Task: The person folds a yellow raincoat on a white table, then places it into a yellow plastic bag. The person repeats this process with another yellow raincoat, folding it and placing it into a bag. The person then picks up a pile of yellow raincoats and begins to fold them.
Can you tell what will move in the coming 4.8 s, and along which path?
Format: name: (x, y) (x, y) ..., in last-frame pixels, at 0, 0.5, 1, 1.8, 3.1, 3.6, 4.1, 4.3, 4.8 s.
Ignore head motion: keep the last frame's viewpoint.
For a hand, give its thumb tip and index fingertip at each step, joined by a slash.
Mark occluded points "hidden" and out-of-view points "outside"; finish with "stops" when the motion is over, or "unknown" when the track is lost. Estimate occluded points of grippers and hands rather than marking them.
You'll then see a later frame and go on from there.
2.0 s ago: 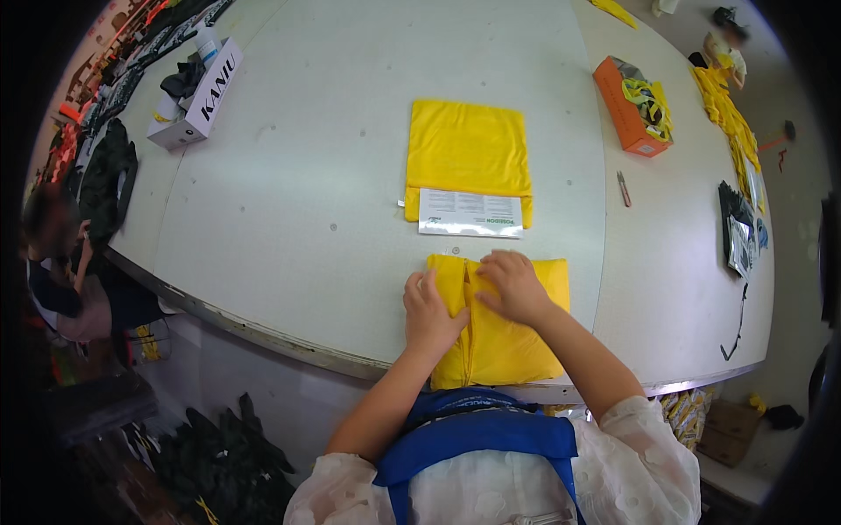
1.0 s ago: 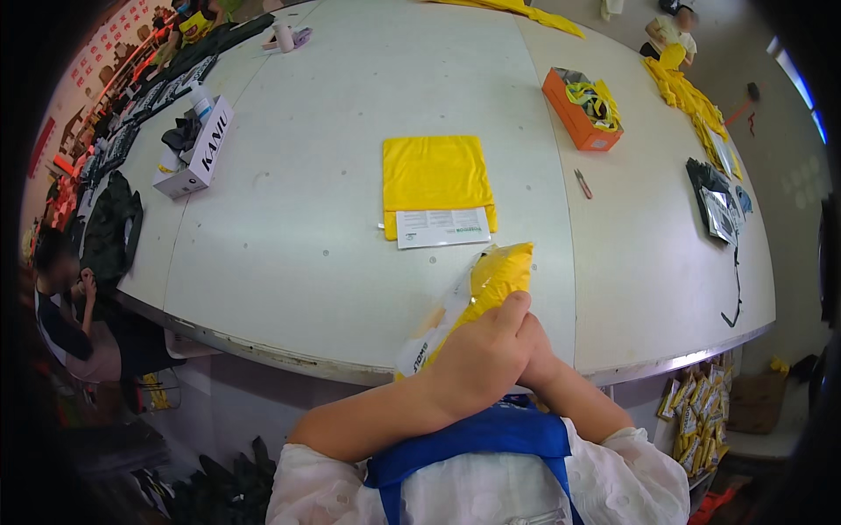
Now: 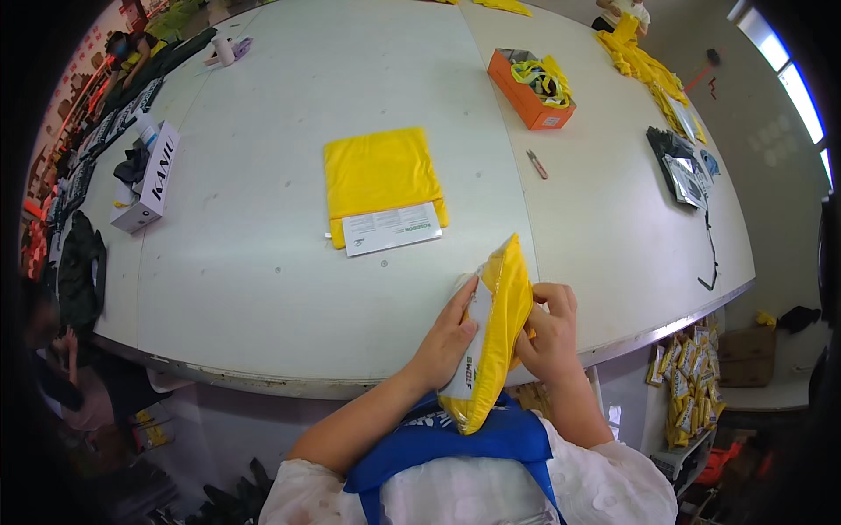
filled yellow raincoat pouch with printed plastic packet: (489, 335) (489, 335) (502, 342) (501, 342) (508, 338) (495, 338) (485, 339) (475, 343) (469, 345)
left hand: (473, 319)/(474, 282) (471, 318)/(477, 285) (487, 321)/(485, 288) (491, 327)/(490, 294) (494, 335)/(487, 295) (462, 306)/(469, 283) (461, 291)/(480, 276) (445, 284)/(482, 275) (449, 294)/(466, 271)
right hand: (521, 321)/(516, 303) (501, 327)/(504, 301) (517, 321)/(514, 286) (512, 318)/(520, 288) (532, 298)/(535, 286) (492, 323)/(498, 294) (473, 345)/(473, 307) (467, 356)/(458, 318) (451, 334)/(451, 300)

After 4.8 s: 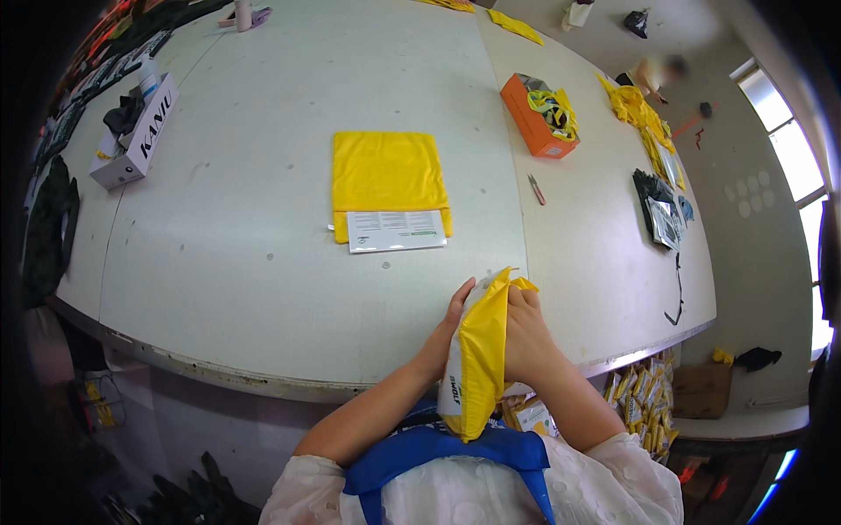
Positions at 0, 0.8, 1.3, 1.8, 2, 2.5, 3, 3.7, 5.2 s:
filled yellow raincoat pouch with printed plastic packet: (482, 354) (415, 352) (418, 331) (420, 341) (423, 339) (427, 334) (428, 327) (429, 327) (416, 316)
left hand: (467, 303)/(478, 283) (352, 303)/(348, 287) (366, 318)/(358, 313) (367, 299)/(360, 287) (379, 302)/(376, 288) (377, 307)/(375, 294) (381, 315)/(377, 307) (402, 312)/(395, 312) (409, 334)/(381, 296)
right hand: (469, 343)/(471, 309) (392, 361)/(378, 340) (403, 271)/(404, 254) (388, 303)/(398, 279) (383, 301)/(392, 277) (399, 284)/(400, 260) (380, 354)/(376, 324) (393, 346)/(390, 314) (417, 279)/(424, 253)

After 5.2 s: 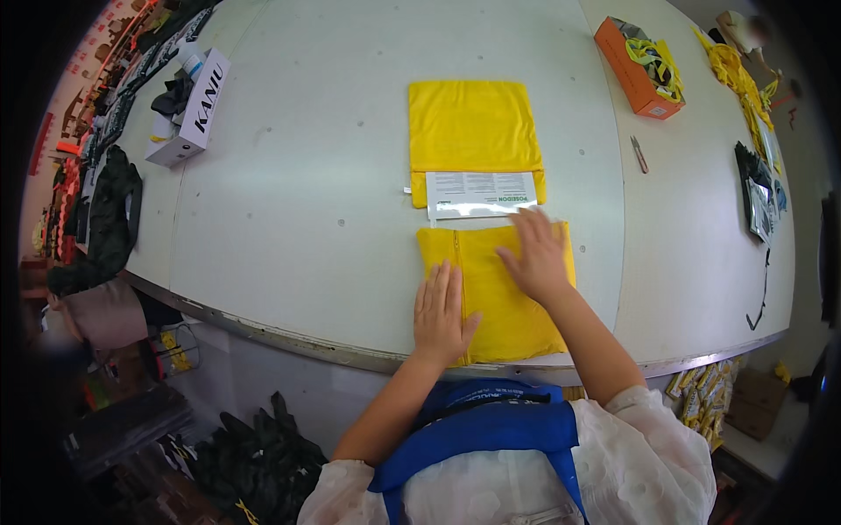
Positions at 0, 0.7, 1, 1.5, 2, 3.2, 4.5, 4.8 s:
filled yellow raincoat pouch with printed plastic packet: (497, 291) (490, 295) (562, 340) (575, 471) (606, 406) stops
left hand: (485, 316)/(459, 272) (443, 293)/(431, 276) (565, 435)/(588, 364) (547, 457)/(552, 437) (545, 431)/(545, 416) (461, 466)/(460, 465) (435, 490)/(428, 493) (437, 474)/(429, 474)
right hand: (501, 254)/(510, 225) (522, 305)/(552, 270) (572, 421)/(625, 368) (577, 498)/(587, 489) (588, 455)/(589, 450) (472, 368)/(456, 358) (440, 307)/(432, 284) (433, 310)/(436, 288)

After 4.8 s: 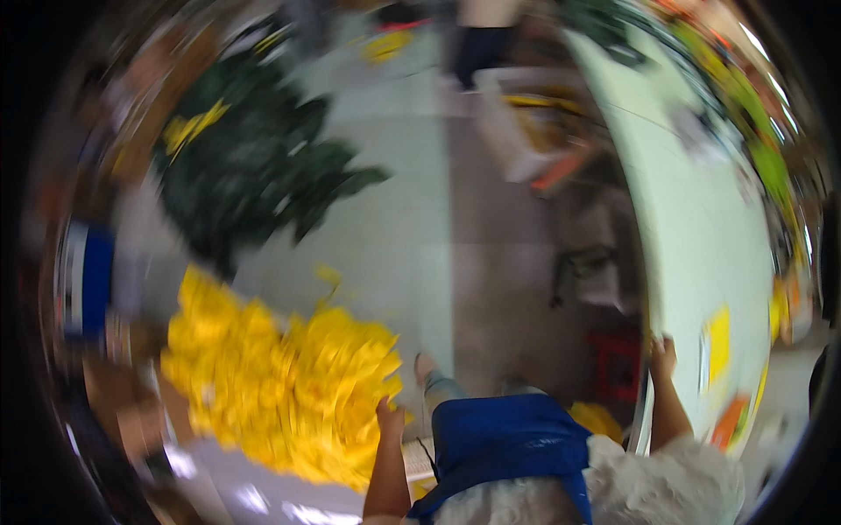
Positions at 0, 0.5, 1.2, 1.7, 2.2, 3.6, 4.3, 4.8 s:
flat yellow pouch with white plastic packet: (715, 348) (712, 325) (717, 355) (728, 363) (701, 422) (655, 484) (666, 480) (657, 477)
left hand: (402, 407)/(387, 396) (515, 341)/(508, 323) (677, 326)/(681, 300) (688, 343)/(689, 328) (684, 395)/(692, 378) (664, 366)/(671, 363) (662, 368)/(665, 367) (662, 369)/(663, 368)
right hand: (656, 339)/(660, 336) (701, 358)/(704, 371) (693, 389)/(693, 385) (700, 444)/(693, 408) (658, 451)/(655, 452) (637, 461)/(623, 466) (628, 474)/(623, 479) (628, 463)/(622, 463)

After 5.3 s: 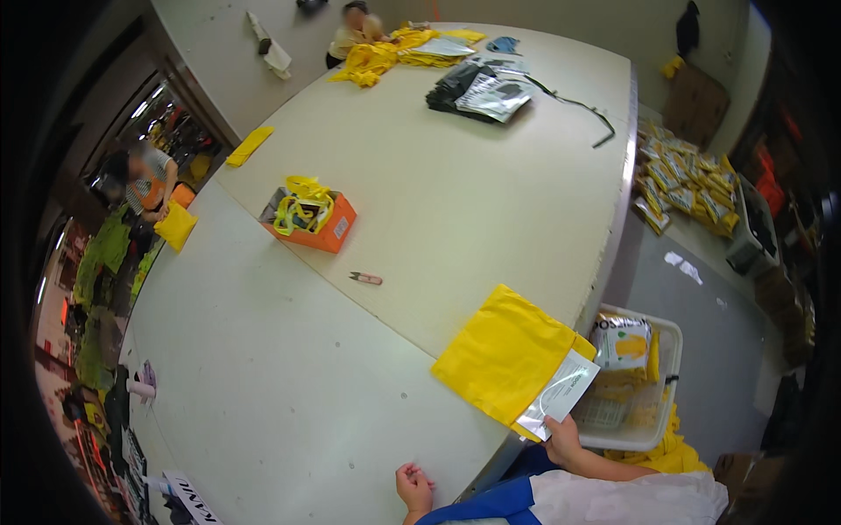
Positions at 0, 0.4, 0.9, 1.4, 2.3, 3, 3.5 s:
flat yellow pouch with white plastic packet: (516, 364) (428, 210) (457, 195) (391, 27) hidden hidden hidden
left hand: (419, 472)/(411, 465) (424, 475)/(416, 468) (428, 483)/(418, 479) (430, 487)/(421, 480) (412, 462)/(409, 458) (477, 454)/(469, 440) outside/(478, 522)
right hand: (544, 415)/(547, 399) (452, 237)/(454, 226) (511, 255)/(515, 232) (371, 146)/(381, 139) unknown

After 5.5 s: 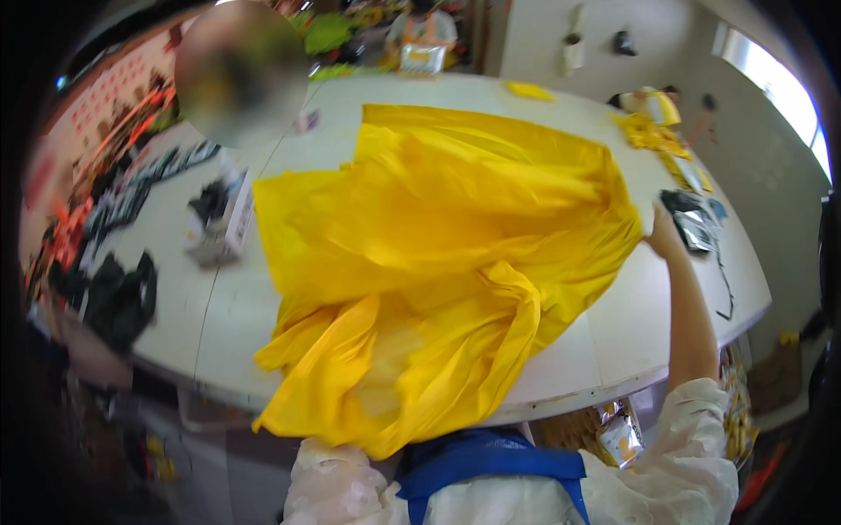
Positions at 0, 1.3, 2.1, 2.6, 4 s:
loose yellow raincoat: (447, 269) (427, 332) (435, 324) (424, 319) (407, 297)
left hand: (358, 279)/(374, 269) (398, 488)/(390, 484) (402, 434)/(394, 427) (487, 418)/(482, 402) (212, 284)/(216, 276)
right hand: (641, 236)/(653, 201) (423, 416)/(418, 399) (425, 409)/(424, 404) (492, 329)/(509, 293) (483, 183)/(480, 166)

